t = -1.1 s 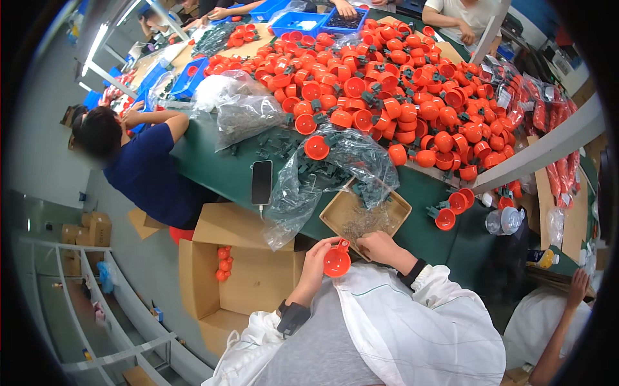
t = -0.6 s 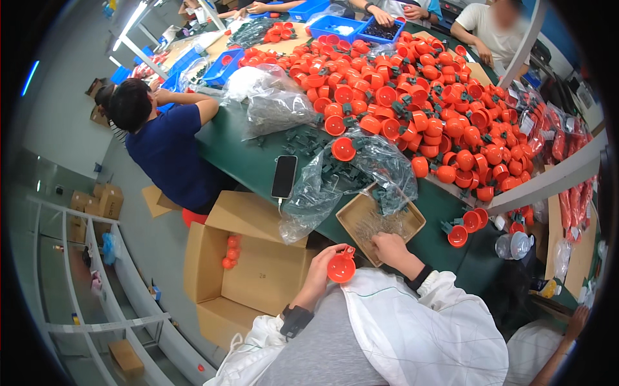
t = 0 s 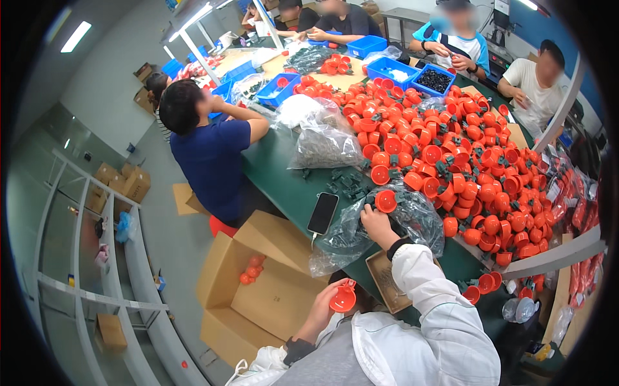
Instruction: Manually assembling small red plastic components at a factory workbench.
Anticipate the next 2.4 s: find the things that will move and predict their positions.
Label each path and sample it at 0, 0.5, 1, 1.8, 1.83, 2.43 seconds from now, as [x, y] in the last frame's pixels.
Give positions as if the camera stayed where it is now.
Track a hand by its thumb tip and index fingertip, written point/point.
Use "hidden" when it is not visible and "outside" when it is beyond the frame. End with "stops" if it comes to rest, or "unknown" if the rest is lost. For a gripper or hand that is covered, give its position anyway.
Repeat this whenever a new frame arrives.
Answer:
red plastic cup: [342, 299] [353, 294] [364, 291] [366, 293] stops
dark green plastic clip: hidden [388, 242] [389, 275] [388, 277] [388, 277] [385, 287]
left hand: [336, 289]/[346, 281] [347, 282]/[359, 276] [354, 272]/[374, 278] [356, 275]/[374, 281] stops
right hand: [368, 221]/[366, 216] [389, 241]/[392, 239] [390, 280]/[387, 266] [393, 281]/[387, 269] [393, 281]/[387, 269] [393, 287]/[382, 279]

